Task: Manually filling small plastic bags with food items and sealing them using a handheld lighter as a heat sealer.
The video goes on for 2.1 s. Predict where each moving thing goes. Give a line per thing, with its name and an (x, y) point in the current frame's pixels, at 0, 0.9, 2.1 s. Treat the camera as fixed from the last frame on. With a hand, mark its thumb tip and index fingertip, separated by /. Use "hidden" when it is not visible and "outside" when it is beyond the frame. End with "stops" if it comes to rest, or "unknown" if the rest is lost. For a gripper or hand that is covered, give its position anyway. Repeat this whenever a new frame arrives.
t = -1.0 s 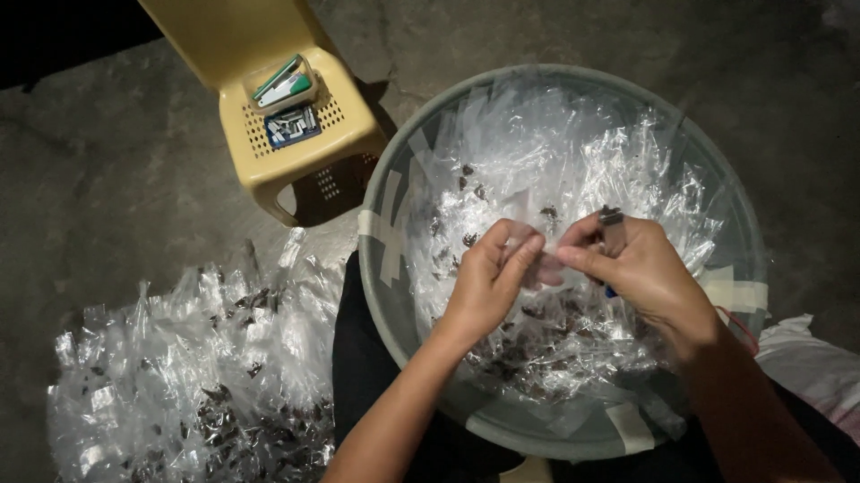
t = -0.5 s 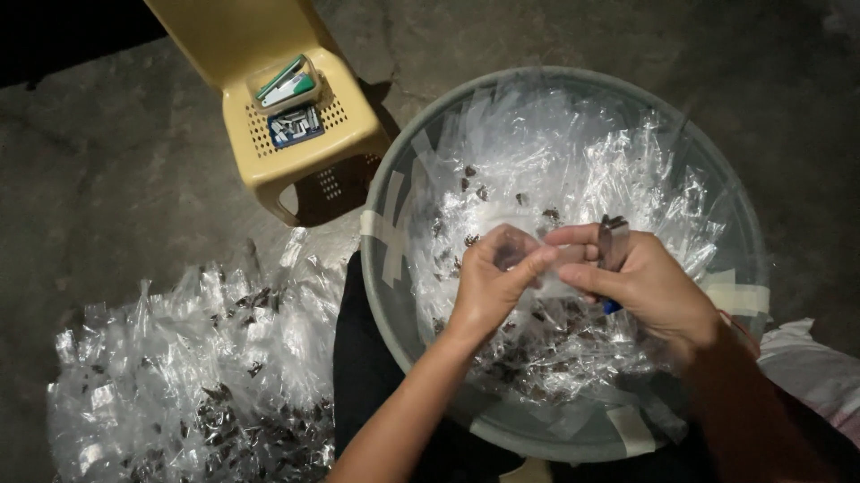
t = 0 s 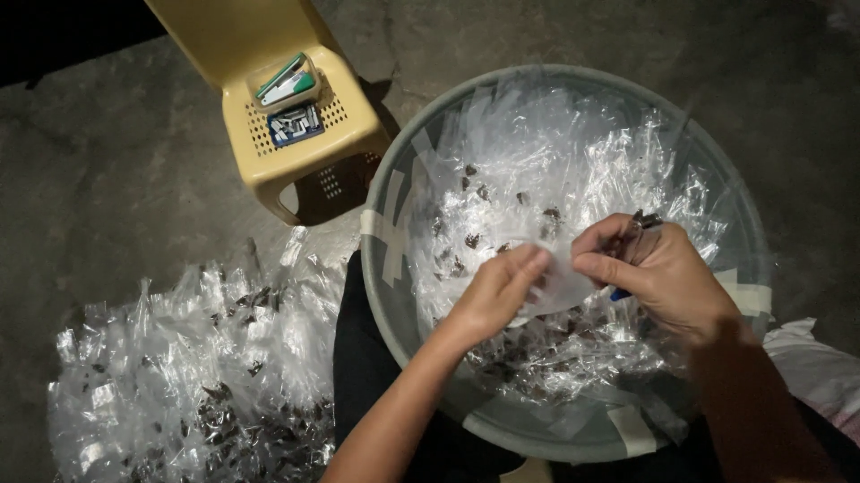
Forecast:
small clear plastic bag: (558, 278) (539, 293) (539, 262)
small metal stapler with blue end: (633, 250) (615, 254) (626, 233)
left hand: (540, 258)/(553, 273) (550, 352)/(532, 222) (527, 250)/(554, 263)
right hand: (585, 266)/(580, 256) (572, 287)/(563, 279) (578, 223)/(583, 215)

